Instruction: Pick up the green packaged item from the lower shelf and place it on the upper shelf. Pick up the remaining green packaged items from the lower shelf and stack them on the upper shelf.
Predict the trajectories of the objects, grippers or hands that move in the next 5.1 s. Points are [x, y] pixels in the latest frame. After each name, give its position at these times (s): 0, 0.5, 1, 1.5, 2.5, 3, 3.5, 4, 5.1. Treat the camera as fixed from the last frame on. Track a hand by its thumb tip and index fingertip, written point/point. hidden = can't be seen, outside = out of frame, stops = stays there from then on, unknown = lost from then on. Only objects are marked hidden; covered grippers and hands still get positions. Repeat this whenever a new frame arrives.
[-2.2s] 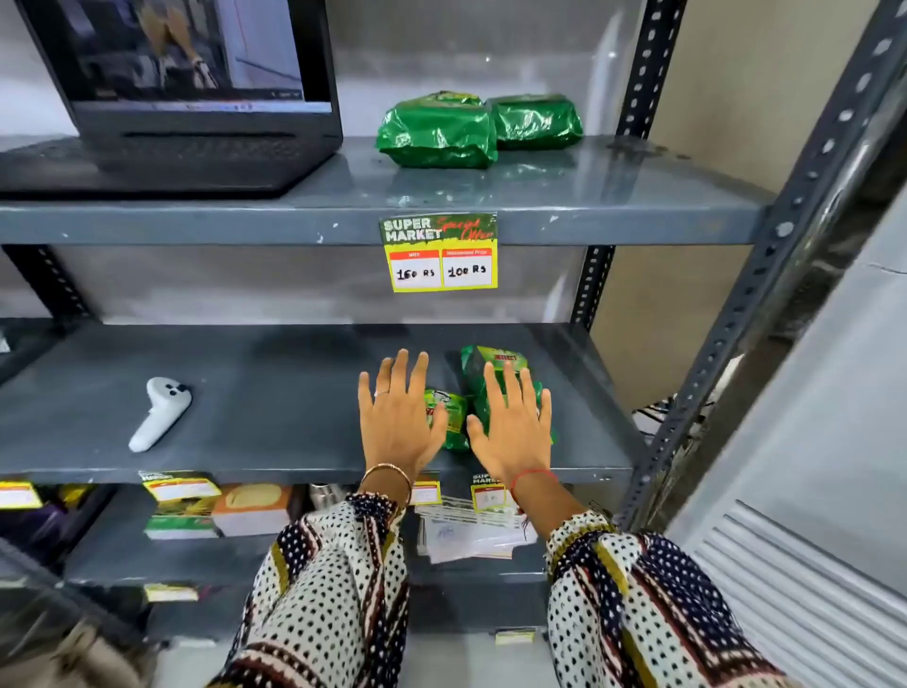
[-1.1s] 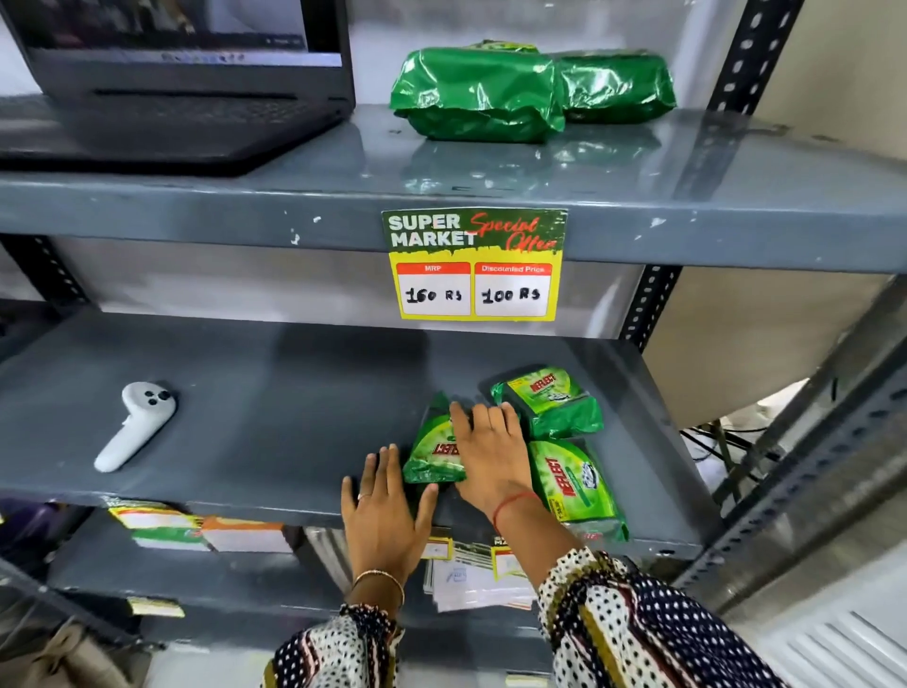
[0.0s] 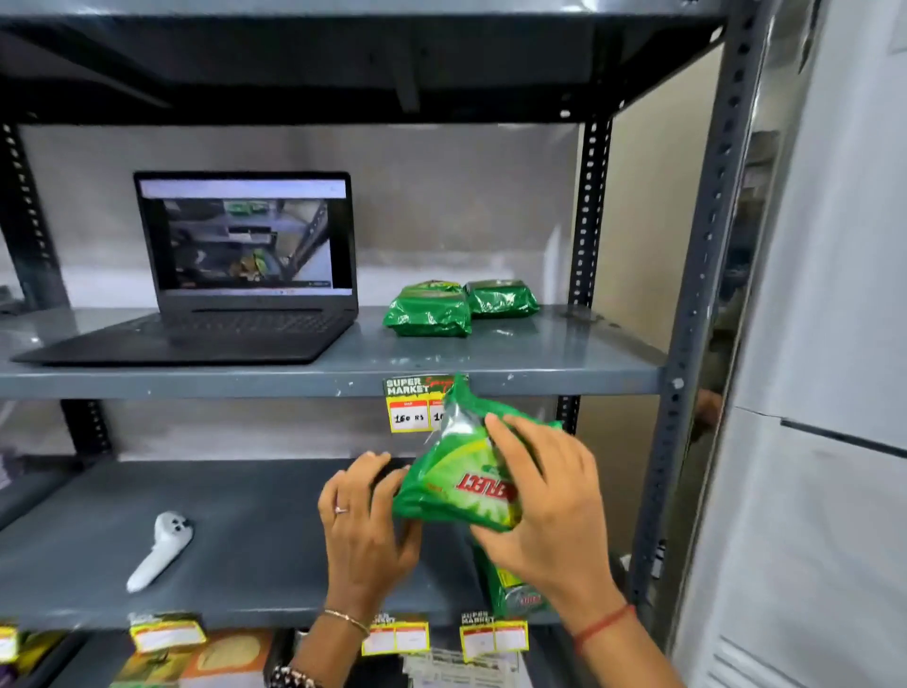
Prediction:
green soap packet: [469, 472] [507, 289] [514, 297] [504, 307] stops
green soap packet: [513, 587] [513, 587] [513, 587] [513, 587] [513, 587] [513, 587] [513, 587] [504, 551] [486, 447]
left hand: [413, 504]/[402, 468] [442, 359]/[427, 319] [497, 352]/[471, 322] [497, 361]/[478, 331] [471, 366]/[465, 331] [431, 526]/[422, 464] [454, 599]/[437, 552] [460, 627]/[450, 589] [428, 456]/[417, 423]
right hand: [473, 511]/[491, 417] [521, 330]/[527, 248] [525, 329]/[521, 274] [515, 328]/[502, 284] [451, 329]/[465, 273] [470, 500]/[485, 440] [486, 564]/[507, 510] [494, 580]/[505, 519] [479, 482]/[483, 415]

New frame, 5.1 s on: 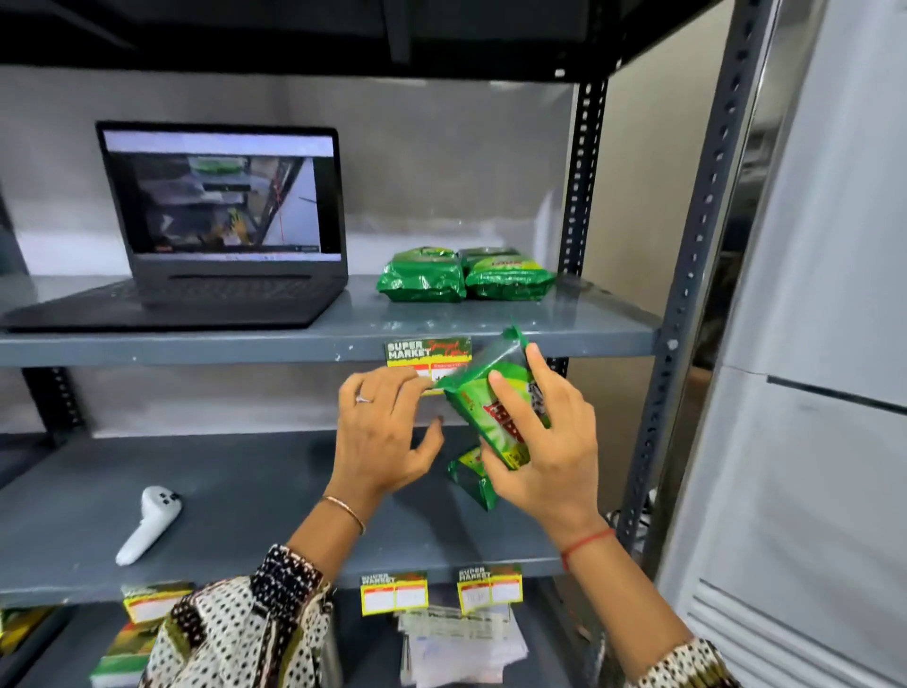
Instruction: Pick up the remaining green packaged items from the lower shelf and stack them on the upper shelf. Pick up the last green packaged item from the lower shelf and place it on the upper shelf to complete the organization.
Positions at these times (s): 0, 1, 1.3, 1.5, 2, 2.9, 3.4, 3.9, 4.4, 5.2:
green soap packet: [499, 401] [449, 227] [434, 233] [426, 233] [506, 274] [522, 293] stops
green soap packet: [475, 477] [475, 477] [475, 477] [475, 477] [475, 477] [475, 477] [475, 477] [477, 474] [473, 479] [486, 409]
left hand: [434, 415]/[423, 382] [454, 359]/[449, 301] [452, 359]/[452, 300] [452, 359]/[454, 298] [453, 358]/[447, 302] [426, 429]/[414, 371] [426, 544]/[406, 497] [426, 552]/[408, 519] [424, 544]/[405, 509] [417, 420]/[410, 398]
right hand: [487, 438]/[494, 371] [454, 255]/[434, 204] [442, 247]/[417, 213] [433, 246]/[407, 215] [516, 285]/[469, 252] [502, 435]/[503, 426] [508, 500]/[482, 444] [502, 480]/[466, 437] [493, 487]/[464, 452] [498, 454]/[492, 353]

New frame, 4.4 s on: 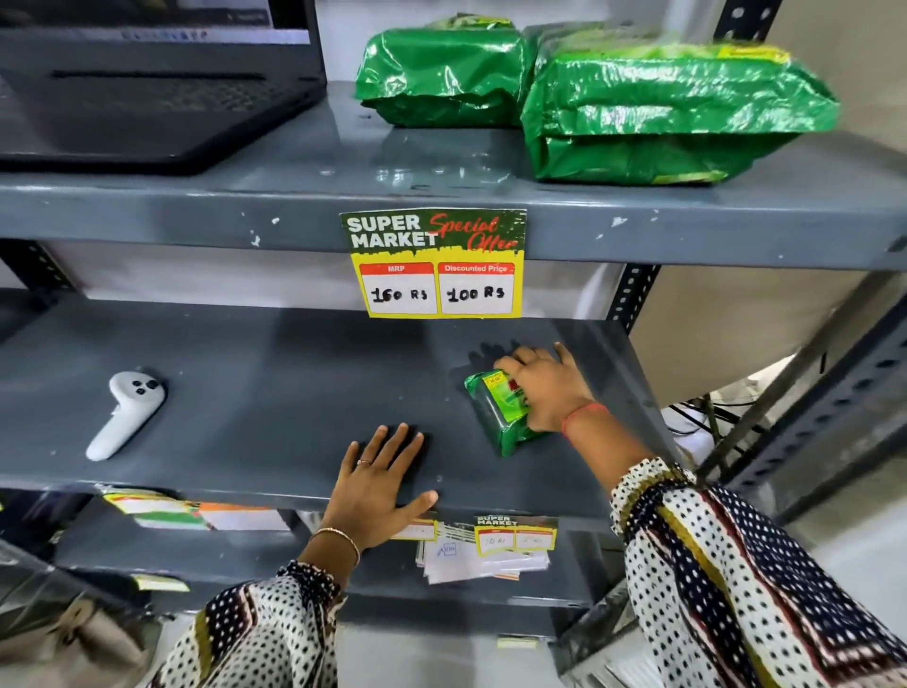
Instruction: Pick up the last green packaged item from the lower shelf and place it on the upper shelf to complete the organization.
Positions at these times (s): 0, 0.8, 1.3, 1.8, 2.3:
green soap packet: [507, 404] hidden outside [350, 38] [411, 70]
left hand: [434, 488]/[418, 431] [400, 382]/[385, 341] [425, 201]/[396, 139] [339, 216]/[298, 171] [338, 231]/[290, 175]
right hand: [534, 418]/[500, 367] [559, 548]/[587, 294] outside [359, 88]/outside [404, 112]/[382, 11]

